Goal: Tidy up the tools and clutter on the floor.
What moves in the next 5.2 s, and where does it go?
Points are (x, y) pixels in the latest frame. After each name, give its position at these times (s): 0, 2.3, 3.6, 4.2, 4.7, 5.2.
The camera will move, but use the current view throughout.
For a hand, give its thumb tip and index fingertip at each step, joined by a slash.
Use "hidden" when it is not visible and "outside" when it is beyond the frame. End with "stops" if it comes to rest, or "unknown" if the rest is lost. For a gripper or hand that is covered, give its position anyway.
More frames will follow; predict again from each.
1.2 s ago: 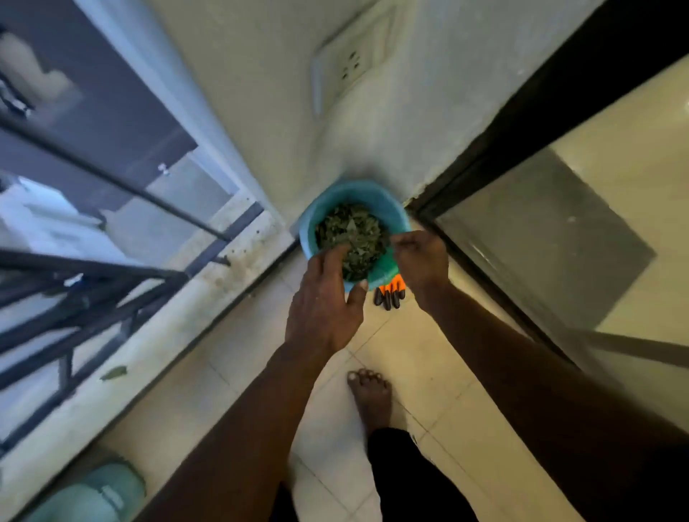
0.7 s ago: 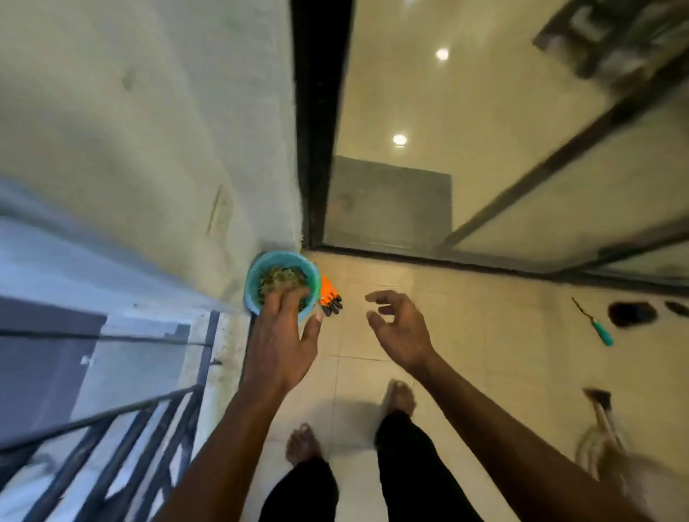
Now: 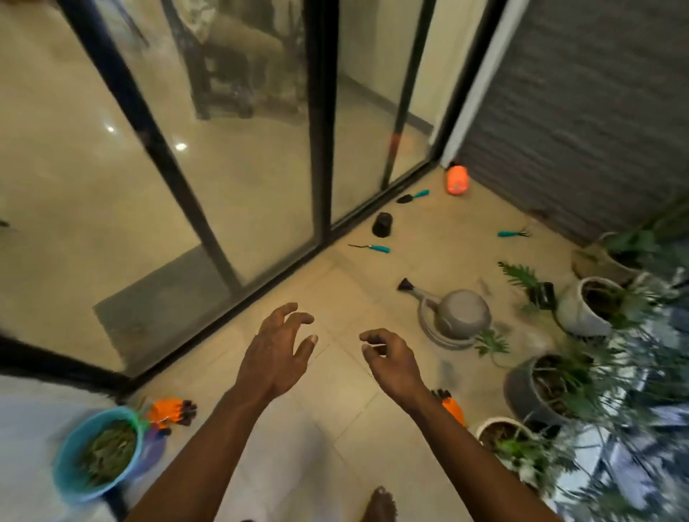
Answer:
grey watering can: (461, 314) (465, 308) (388, 160) (237, 250) (165, 348) (128, 430)
left hand: (312, 335)/(311, 319) (431, 303)/(421, 305) (362, 144)/(365, 149) (184, 277)/(191, 277) (127, 363)/(131, 373) (117, 438)/(112, 453)
right hand: (365, 346)/(359, 339) (443, 314)/(444, 319) (402, 152)/(400, 157) (238, 240)/(251, 239) (159, 342)/(172, 338) (144, 423)/(152, 418)

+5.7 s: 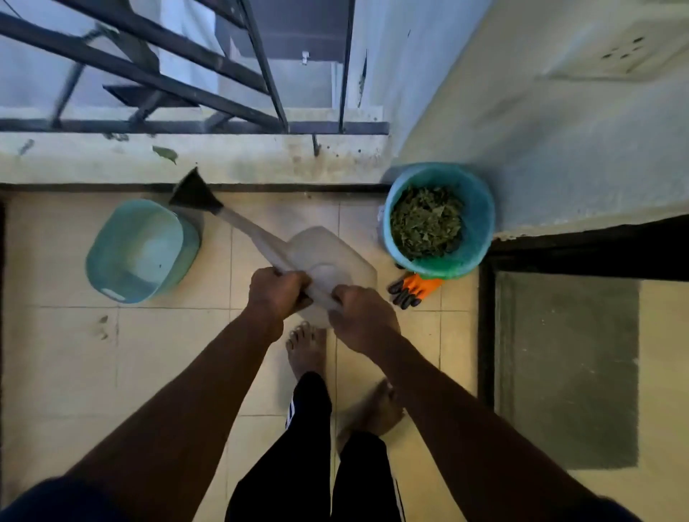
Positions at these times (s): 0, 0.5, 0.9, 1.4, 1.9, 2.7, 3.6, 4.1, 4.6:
grey watering can: (325, 271) (332, 232) (327, 229) (326, 223) stops
left hand: (307, 283)/(300, 278) (306, 215)/(298, 217) (294, 199)/(290, 213) unknown
right hand: (332, 306)/(333, 300) (335, 236)/(334, 223) (333, 230)/(338, 198) unknown

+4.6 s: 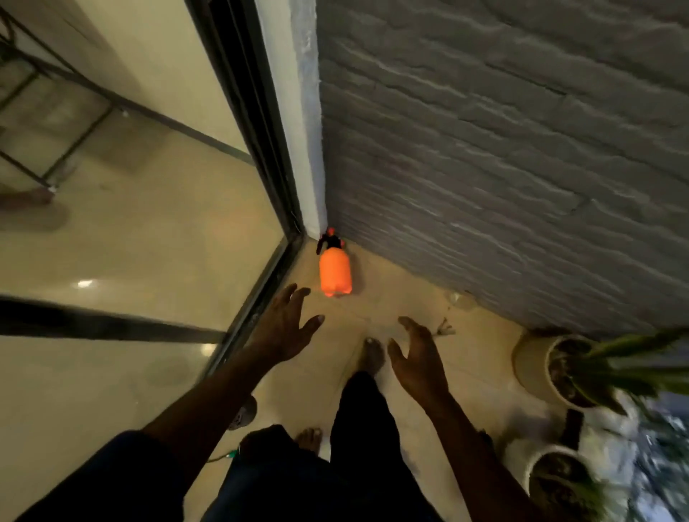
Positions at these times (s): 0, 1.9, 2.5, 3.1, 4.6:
orange pump spray bottle: (335, 267) (321, 214) outside hidden hidden
left hand: (322, 320)/(306, 296) (262, 197)/(290, 204) outside unknown
right hand: (390, 345)/(399, 323) (322, 201)/(325, 192) outside unknown

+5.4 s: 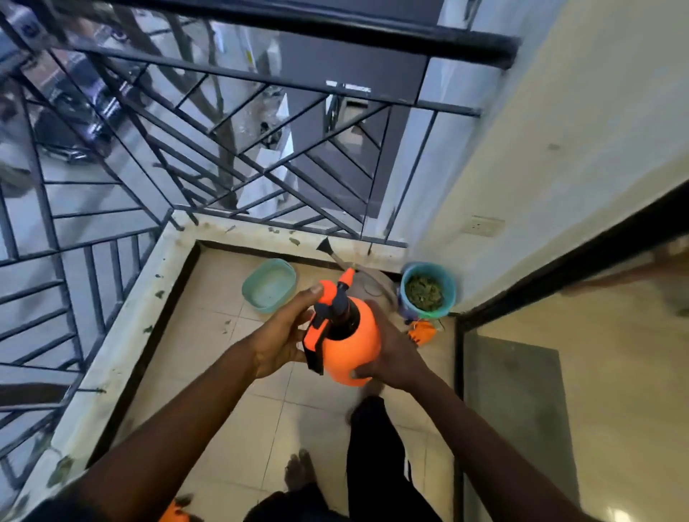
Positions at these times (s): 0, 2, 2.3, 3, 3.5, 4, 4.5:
orange pump spray bottle: (347, 336) (323, 283) stops
light teal plastic basket: (269, 285) (269, 285) (269, 285) (269, 285) (269, 285) (263, 281) (220, 259)
left hand: (323, 291)/(337, 298) (316, 249)/(310, 249) (307, 244)/(301, 248) (256, 288)/(246, 295) (249, 293)/(242, 301) (244, 298)/(241, 300) (195, 259)/(191, 260)
right hand: (352, 378)/(356, 308) (334, 278)/(338, 257) (336, 267)/(337, 248) (280, 268)/(279, 263) (281, 267)/(283, 267) (283, 264)/(286, 263) (243, 266)/(248, 269)

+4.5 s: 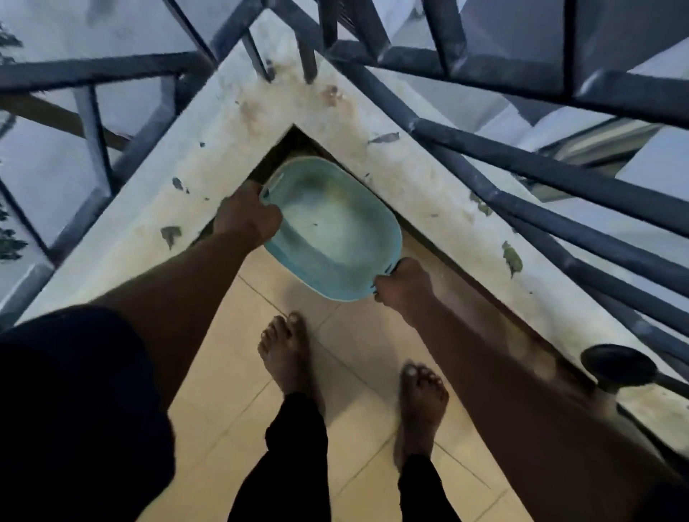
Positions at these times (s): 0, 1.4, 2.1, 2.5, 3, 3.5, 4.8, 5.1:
light teal plastic basket: (331, 228) (325, 195) stops

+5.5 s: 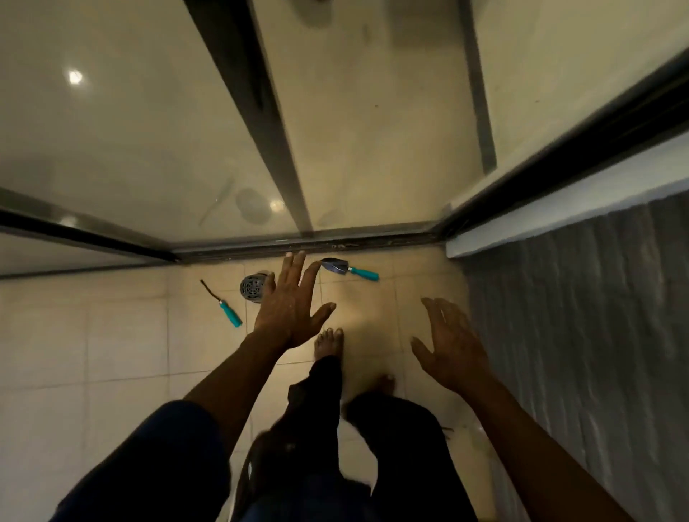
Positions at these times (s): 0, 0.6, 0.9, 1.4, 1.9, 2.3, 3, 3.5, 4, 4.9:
hand trowel with teal handle: (349, 269) (349, 269) (346, 268) (292, 271) outside hidden hidden hidden hidden outside
left hand: (332, 301)/(314, 260) (330, 297)/(314, 285) (332, 302)/(313, 290) (277, 302)/(251, 290) outside unknown
right hand: (414, 339)/(427, 300) (372, 284)/(370, 273) (361, 281)/(360, 268) (315, 273)/(309, 264) outside unknown

